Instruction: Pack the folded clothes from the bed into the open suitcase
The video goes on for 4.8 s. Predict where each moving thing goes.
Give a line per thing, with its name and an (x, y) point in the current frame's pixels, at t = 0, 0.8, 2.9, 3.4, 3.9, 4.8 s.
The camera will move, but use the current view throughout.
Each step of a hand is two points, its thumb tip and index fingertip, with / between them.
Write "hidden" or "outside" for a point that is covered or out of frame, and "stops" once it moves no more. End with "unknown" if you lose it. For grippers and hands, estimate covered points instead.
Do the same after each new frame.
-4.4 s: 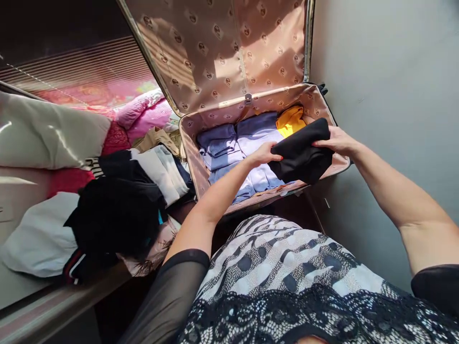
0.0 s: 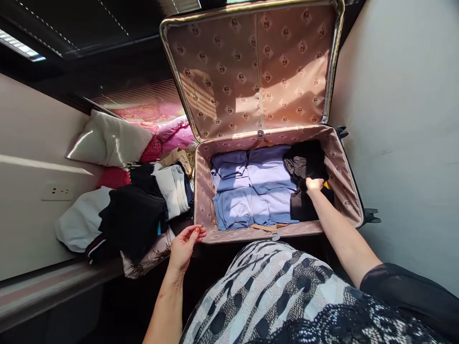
black garment with teal tag: (133, 218) (120, 224) (238, 206) (312, 203) (289, 198) (278, 206)
left hand: (203, 227)/(202, 227) (157, 230)/(151, 225) (224, 203)/(230, 200) (289, 213)/(287, 210) (244, 197)/(243, 197) (271, 222)/(275, 217)

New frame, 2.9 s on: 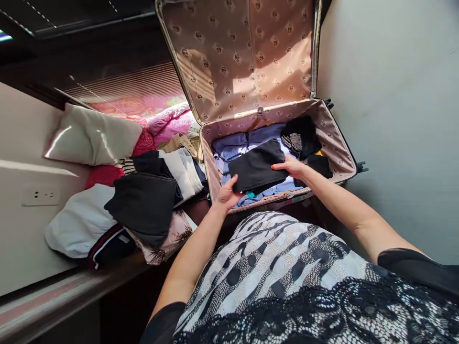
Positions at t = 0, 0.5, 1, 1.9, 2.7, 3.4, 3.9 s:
black garment with teal tag: (257, 167) (313, 165) (299, 155) (283, 176) stops
dark gray shorts: (143, 204) (143, 204) (143, 204) (143, 204) (131, 198) (253, 150) (244, 180)
left hand: (239, 173)/(243, 172) (294, 178)/(291, 178) (252, 172)/(250, 172) (279, 191)/(281, 186) (138, 217)/(129, 206) (225, 157)/(235, 148) (243, 200)/(243, 194)
right hand: (270, 170)/(268, 161) (317, 165)/(320, 160) (301, 163)/(298, 158) (289, 186)/(279, 175) (263, 183)/(259, 177) (257, 131)/(248, 144) (256, 187)/(257, 176)

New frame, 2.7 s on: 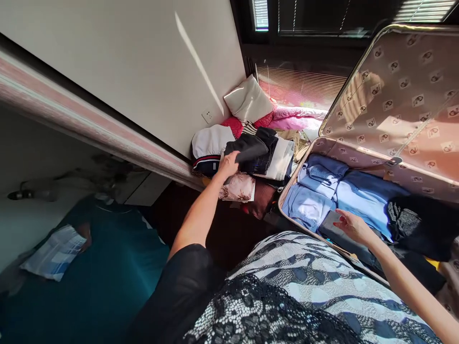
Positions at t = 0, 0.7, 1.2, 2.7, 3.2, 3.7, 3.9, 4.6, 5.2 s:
dark gray shorts: (245, 149) (365, 190) (313, 202) (307, 209) stops
dark navy folded garment: (265, 145) (265, 145) (265, 145) (262, 150) (264, 150) (281, 153) (317, 188) (337, 171) (327, 170)
left hand: (239, 162)/(240, 153) (336, 175)/(348, 176) (299, 216)/(302, 212) (257, 158)/(249, 150) (258, 158)/(252, 151) (270, 160)/(272, 159) (296, 182)/(295, 180) (324, 159)/(331, 151) (274, 180)/(275, 179)
right hand: (332, 221)/(330, 214) (383, 178)/(356, 180) (317, 218)/(324, 210) (316, 218)/(313, 211) (313, 215)/(309, 207) (313, 203)/(323, 182) (325, 199)/(339, 172) (349, 182)/(362, 182) (322, 173)/(327, 163)

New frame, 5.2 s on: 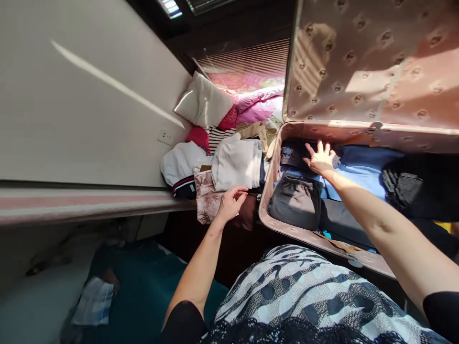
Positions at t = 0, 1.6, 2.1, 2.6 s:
white folded garment: (235, 163) hidden (310, 187) (302, 161)
right hand: (303, 160)/(306, 147) (310, 177)/(301, 175) (322, 195)/(321, 183) unknown

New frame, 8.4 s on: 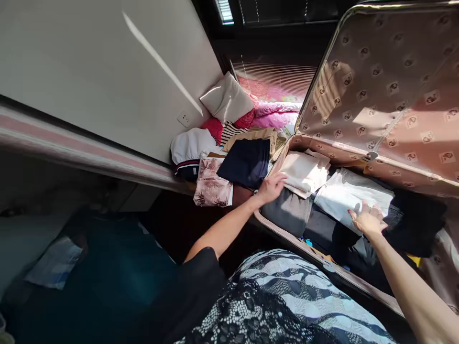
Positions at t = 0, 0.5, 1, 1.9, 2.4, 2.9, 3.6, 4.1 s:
navy blue shorts: (245, 161) (243, 163) (244, 148) (380, 217) (345, 230) (343, 230) (320, 235) (320, 235)
left hand: (269, 180)/(276, 175) (235, 175)/(243, 170) (241, 136)/(239, 136) (343, 225)/(345, 228) (311, 238)/(312, 242) (308, 208)/(313, 208) (248, 182)/(244, 182) (238, 180)/(239, 181)
right hand: (349, 208)/(359, 202) (310, 202)/(313, 189) (309, 198)/(315, 185) (399, 249)/(391, 238) unknown

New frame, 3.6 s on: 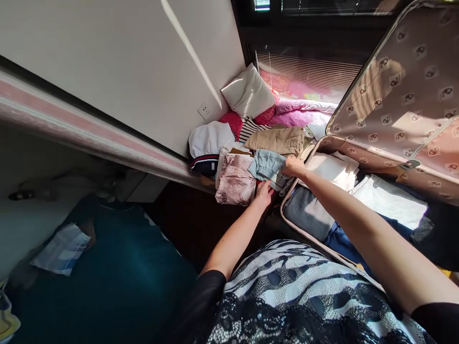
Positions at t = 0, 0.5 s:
light blue denim shorts: (270, 167) (286, 163)
right hand: (284, 171)/(287, 164) (304, 171)/(300, 158)

